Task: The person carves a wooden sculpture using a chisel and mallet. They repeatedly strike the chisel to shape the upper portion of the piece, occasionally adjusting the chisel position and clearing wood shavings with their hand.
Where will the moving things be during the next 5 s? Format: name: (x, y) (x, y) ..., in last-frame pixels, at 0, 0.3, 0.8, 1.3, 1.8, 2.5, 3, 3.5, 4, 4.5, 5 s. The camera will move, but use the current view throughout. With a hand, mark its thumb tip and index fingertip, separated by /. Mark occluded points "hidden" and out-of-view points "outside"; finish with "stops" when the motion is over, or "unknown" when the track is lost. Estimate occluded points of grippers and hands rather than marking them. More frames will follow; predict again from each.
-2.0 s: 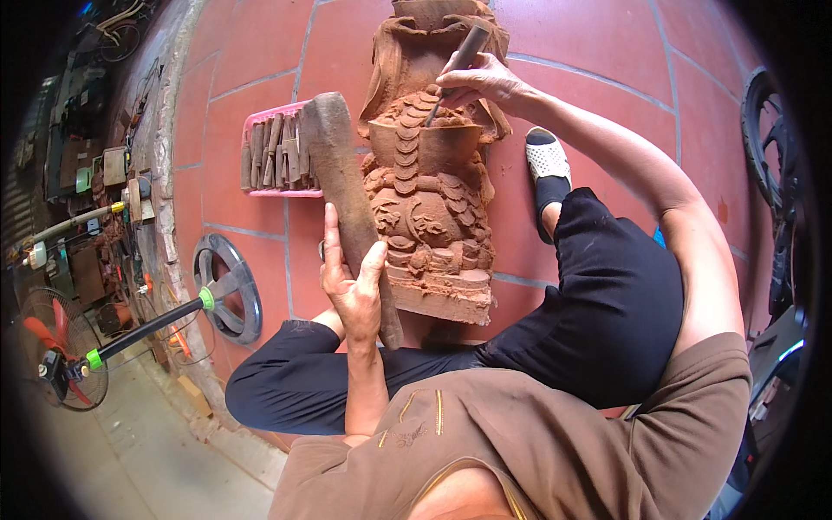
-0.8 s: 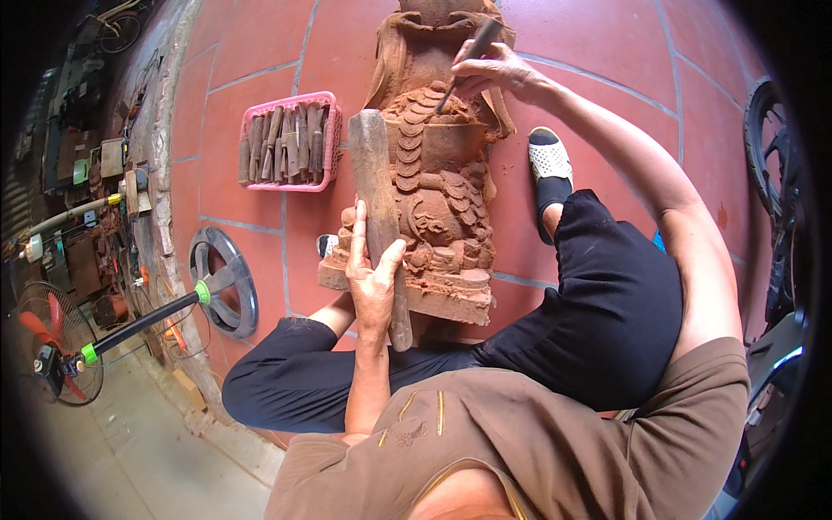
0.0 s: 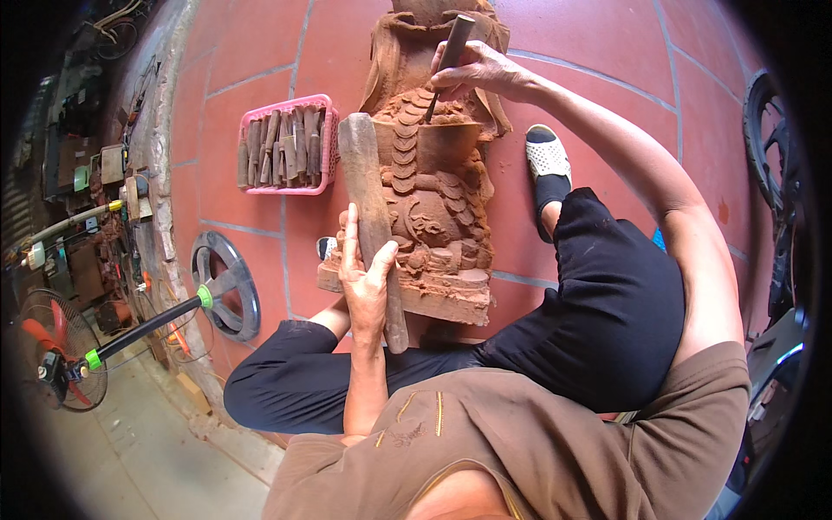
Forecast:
flat wooden mallet: (373, 226) (360, 233) (225, 195) (294, 121) (314, 107) (343, 118) (314, 118) (314, 126) (318, 121) (328, 109) (337, 107)
carving chisel: (447, 68) (445, 43) (406, 71) (424, 62) (418, 72) (422, 87) (476, 74) (480, 75) (469, 73) (439, 82) (438, 76)
left hand: (390, 247)/(354, 212) (380, 254)/(336, 215) (238, 262)/(200, 190) (296, 169)/(267, 99) (318, 151)/(297, 77) (330, 165)/(335, 96) (310, 167)/(302, 100) (310, 173)/(305, 105) (315, 172)/(307, 104) (325, 167)/(314, 89) (325, 167)/(319, 89)
right hand: (434, 77)/(434, 74) (431, 62)/(434, 56) (414, 75)/(420, 66) (415, 81)/(421, 73) (413, 93)/(421, 82) (414, 104)/(423, 92) (467, 84)/(461, 81) (474, 82)/(468, 77) (459, 91)/(451, 84) (441, 100)/(436, 88) (435, 98)/(431, 86)

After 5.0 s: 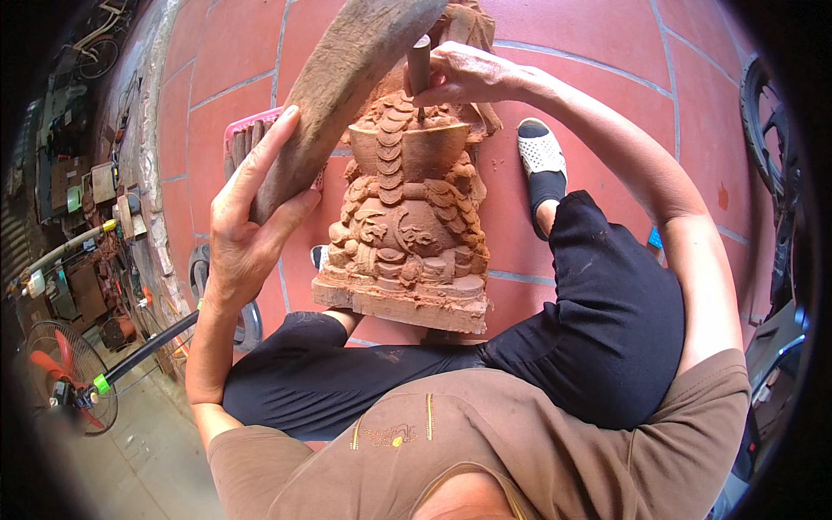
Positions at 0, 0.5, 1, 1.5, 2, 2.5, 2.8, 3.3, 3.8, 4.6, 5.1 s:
flat wooden mallet: (309, 131) (312, 128) (303, 132) (329, 127) (324, 130) (308, 139) (310, 140) (313, 134) (331, 120) (310, 130) (326, 118)
carving chisel: (420, 78) (416, 78) (451, 64) (425, 78) (439, 72) (443, 77) (458, 76) (441, 79) (433, 85) (447, 71) (430, 82)
left hand: (304, 196)/(288, 115) (309, 194)/(295, 115) (308, 188)/(289, 112) (318, 187)/(311, 108) (311, 184)/(315, 111) (302, 195)/(296, 119) (304, 198)/(296, 123) (307, 198)/(297, 121) (320, 188)/(316, 113) (309, 191)/(296, 112) (324, 184)/(313, 101)
right hand: (418, 102)/(413, 89) (414, 104)/(417, 90) (445, 85)/(442, 78) (424, 102)/(424, 89) (434, 91)/(433, 88) (441, 100)/(437, 95) (460, 95)/(450, 86) (439, 102)/(433, 95) (436, 108)/(432, 96) (444, 95)/(439, 88) (432, 101)/(433, 89)

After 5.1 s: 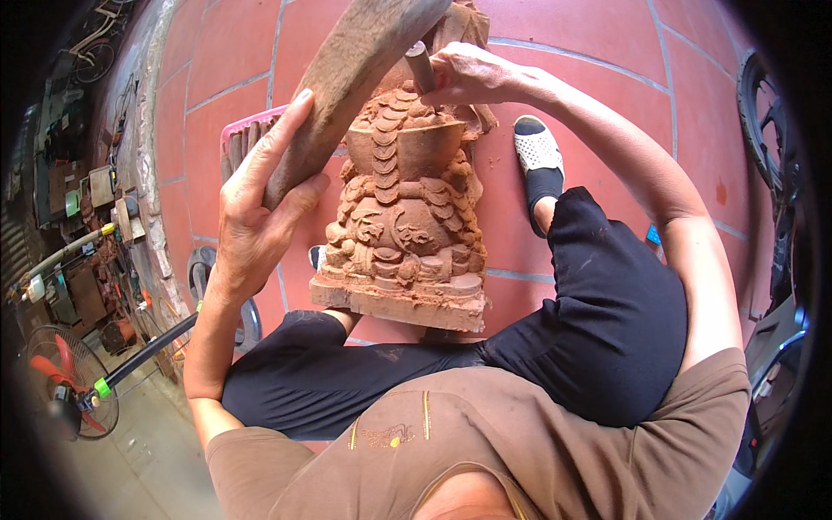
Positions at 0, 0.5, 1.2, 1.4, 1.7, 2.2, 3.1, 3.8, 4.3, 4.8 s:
flat wooden mallet: (320, 118) (330, 129) (299, 133) (283, 138) (282, 135) (293, 121) (282, 138) (270, 155) (282, 139) (280, 140)
carving chisel: (425, 81) (426, 80) (448, 45) (432, 62) (424, 81) (417, 86) (428, 78) (440, 35) (400, 85) (397, 91)
left hand: (319, 184)/(307, 101) (320, 189)/(320, 115) (301, 190)/(284, 117) (289, 191)/(268, 120) (288, 199)/(262, 117) (295, 191)/(269, 105) (285, 206)/(263, 124) (276, 213)/(252, 140) (283, 204)/(261, 126) (286, 205)/(262, 126)
right hand: (427, 100)/(427, 88) (430, 103)/(430, 92) (436, 71)/(433, 62) (423, 88)/(421, 81) (417, 107)/(419, 97) (416, 115)/(420, 103) (425, 105)/(423, 97) (432, 38)/(432, 37) (393, 108)/(412, 98) (392, 115)/(409, 99)

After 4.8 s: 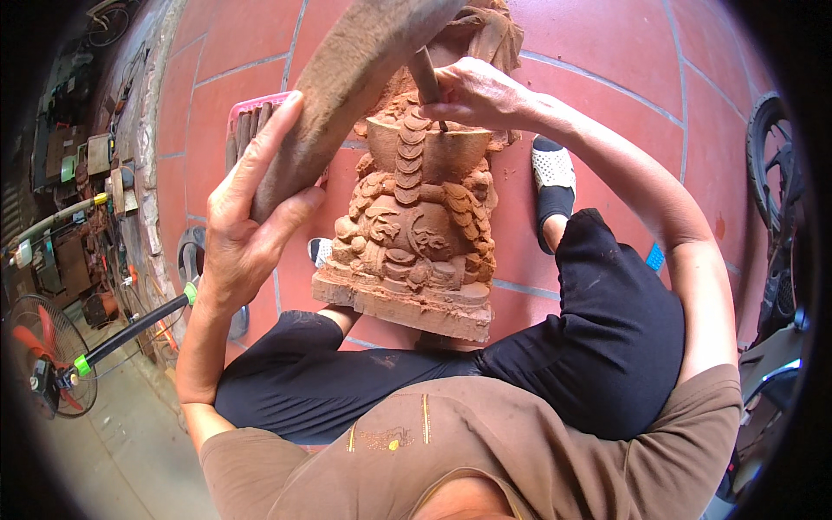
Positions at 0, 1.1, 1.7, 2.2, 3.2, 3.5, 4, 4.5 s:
flat wooden mallet: (316, 122) (322, 122) (300, 135) (302, 138) (312, 138) (318, 138) (316, 130) (305, 127)
carving chisel: (430, 90) (432, 84) (480, 46) (466, 65) (477, 41) (451, 69) (434, 78) (413, 82)
left hand: (311, 194)/(299, 104) (308, 196)/(306, 105) (296, 194)/(283, 109) (298, 197)/(289, 116) (305, 200)/(294, 121) (310, 198)/(300, 121) (313, 186)/(302, 102) (310, 161)/(295, 82)
right hand: (423, 113)/(441, 100) (426, 111)/(433, 99) (463, 68)/(463, 63) (451, 83)/(449, 79) (452, 61)/(457, 61) (433, 87)/(438, 82) (428, 92)/(432, 80) (410, 103)/(423, 86)

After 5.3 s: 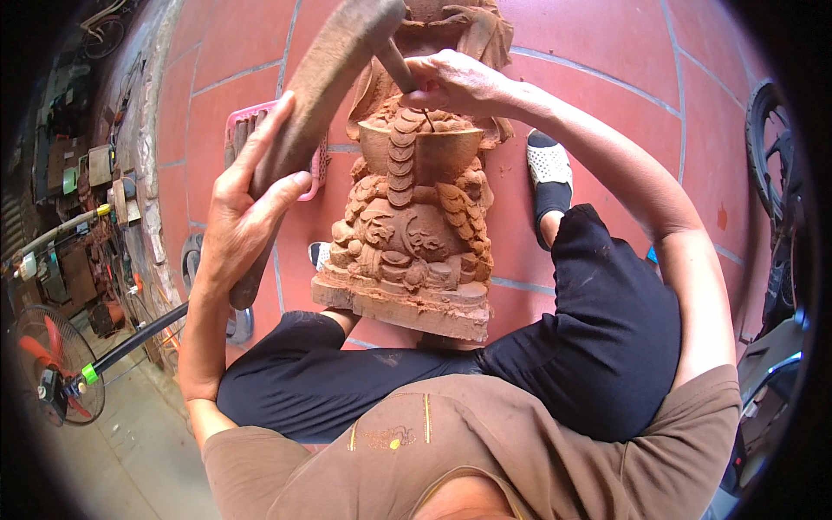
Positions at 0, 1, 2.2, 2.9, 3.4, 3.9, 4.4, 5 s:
flat wooden mallet: (295, 138) (307, 125) (301, 122) (328, 112) (362, 89) (376, 96) (344, 124) (328, 158)
carving chisel: (406, 82) (451, 68) (474, 56) (476, 71) (468, 73) (463, 76) (490, 76) (478, 81)
left hand: (298, 168)/(276, 90) (318, 170)/(301, 83) (308, 160)/(295, 78) (332, 163)/(319, 73) (365, 127)/(369, 44) (380, 129)/(387, 52) (349, 160)/(342, 95) (335, 189)/(328, 129)
right hand: (406, 98)/(416, 86) (438, 85)/(441, 77) (462, 76)/(463, 69) (465, 90)/(464, 83) (461, 94)/(461, 86) (458, 95)/(455, 88) (478, 98)/(473, 89) (472, 103)/(469, 96)

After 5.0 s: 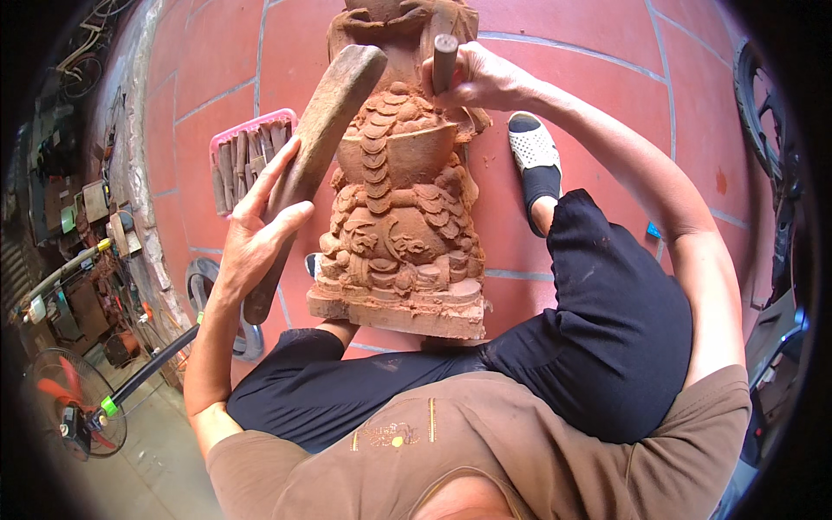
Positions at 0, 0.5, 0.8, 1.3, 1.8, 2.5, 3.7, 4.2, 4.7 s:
flat wooden mallet: (299, 178) (337, 202) (344, 198) stops
carving chisel: (443, 75) (447, 71) (463, 55) (454, 70) (438, 61) (440, 59) (436, 40) (425, 37) (418, 58)
left hand: (309, 208)/(296, 149) (346, 223)/(330, 167) (357, 219)/(332, 164) (362, 219)/(341, 168) stops
right hand: (440, 99)/(436, 93) (440, 100)/(435, 95) (453, 82)/(448, 76) (452, 99)/(448, 93) (437, 88)/(433, 81) (437, 81)/(430, 76) (434, 70)/(427, 60) (421, 59)/(418, 50) (427, 79)/(420, 69)

